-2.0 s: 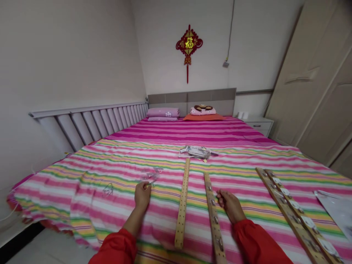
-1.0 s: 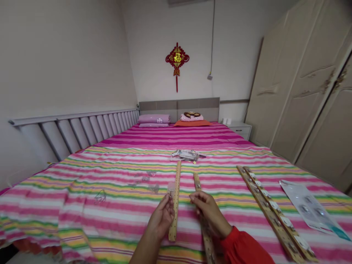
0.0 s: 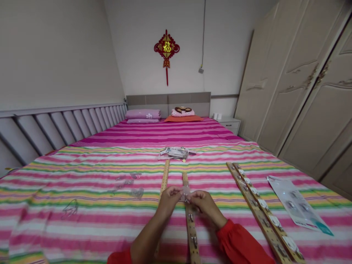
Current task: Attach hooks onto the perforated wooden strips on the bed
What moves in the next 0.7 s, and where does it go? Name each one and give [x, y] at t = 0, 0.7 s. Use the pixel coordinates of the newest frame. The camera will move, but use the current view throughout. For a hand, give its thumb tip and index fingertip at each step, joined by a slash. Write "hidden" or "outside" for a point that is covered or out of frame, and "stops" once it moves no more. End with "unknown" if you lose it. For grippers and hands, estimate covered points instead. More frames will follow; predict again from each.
clear adhesive hook: [185, 194] [186, 174]
left hand: [185, 191]/[182, 192] [185, 173]/[183, 173]
right hand: [186, 196]/[189, 201] [188, 173]/[191, 177]

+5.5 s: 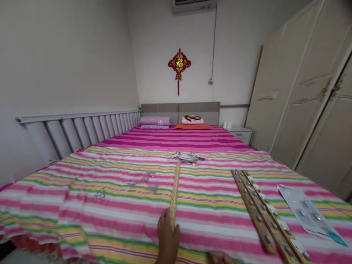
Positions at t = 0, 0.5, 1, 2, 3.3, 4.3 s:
perforated wooden strip: [174, 198] [183, 200] [188, 208] [188, 203] stops
clear adhesive hook: hidden hidden hidden [153, 189] [164, 191] [162, 190]
left hand: [173, 223]/[168, 208] [184, 235]/[180, 219] [182, 228]/[178, 217] [149, 195]/[152, 189] [156, 193]/[157, 190] [152, 194]/[154, 193]

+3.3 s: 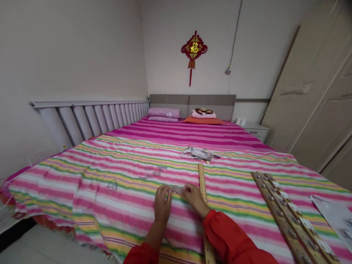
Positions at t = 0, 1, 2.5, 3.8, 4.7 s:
clear adhesive hook: [178, 189] [176, 188] [213, 218] [214, 252] [213, 253]
left hand: [169, 190]/[171, 187] [165, 191]/[167, 189] [170, 191]/[169, 185] [208, 232]/[208, 247] [208, 239]/[208, 248]

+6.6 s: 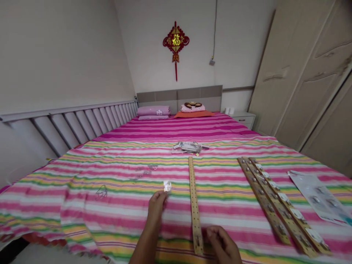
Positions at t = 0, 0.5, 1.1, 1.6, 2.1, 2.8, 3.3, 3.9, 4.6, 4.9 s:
clear adhesive hook: [167, 186] [193, 213] [211, 236] [208, 219] [198, 212] [196, 213] [195, 212] [195, 214] [196, 216] [196, 216]
left hand: [166, 190]/[165, 195] [191, 223]/[190, 227] [205, 242]/[208, 245] [197, 222]/[206, 242] [187, 218]/[186, 222] [191, 213]/[193, 206] [192, 213]/[195, 207] [193, 216]/[195, 209] [135, 185]/[134, 184] [134, 186]/[135, 188]
right hand: [209, 231]/[207, 236] [210, 217]/[204, 220] [214, 223]/[207, 218] [216, 211]/[216, 216] [200, 202]/[203, 207] [197, 201]/[201, 207] [198, 202]/[201, 207] [196, 205]/[200, 203] [204, 201]/[204, 203] [204, 199]/[204, 203]

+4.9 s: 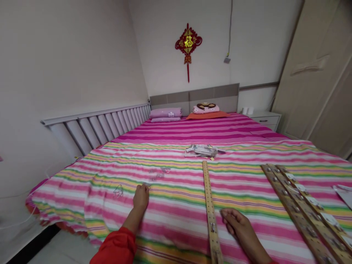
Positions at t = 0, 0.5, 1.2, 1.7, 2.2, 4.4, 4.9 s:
clear adhesive hook: [147, 185] [162, 193] [199, 214] [220, 229] [227, 241] [210, 204] [210, 207]
right hand: [222, 209]/[222, 214] [223, 210]/[225, 216] [222, 214]/[222, 221] [226, 222]/[226, 227] [221, 235]/[229, 240] unknown

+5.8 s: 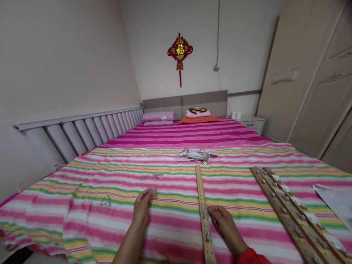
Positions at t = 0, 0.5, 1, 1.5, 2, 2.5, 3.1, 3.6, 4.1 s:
clear adhesive hook: [153, 192] [184, 210] [210, 227] [210, 224] [209, 216] [212, 202] [203, 198] stops
left hand: [151, 190]/[150, 189] [182, 207]/[179, 203] [197, 222]/[202, 222] [201, 218]/[201, 216] [206, 216]/[201, 217] [197, 202]/[196, 201] [199, 189]/[196, 197] [200, 192]/[196, 200] [200, 194]/[196, 199]
right hand: [209, 206]/[212, 212] [213, 205]/[215, 213] [210, 220]/[213, 227] [209, 224]/[212, 228] [209, 220]/[209, 222] [213, 200]/[215, 207] [206, 195]/[210, 201] [204, 194]/[209, 201] [202, 194]/[209, 202]

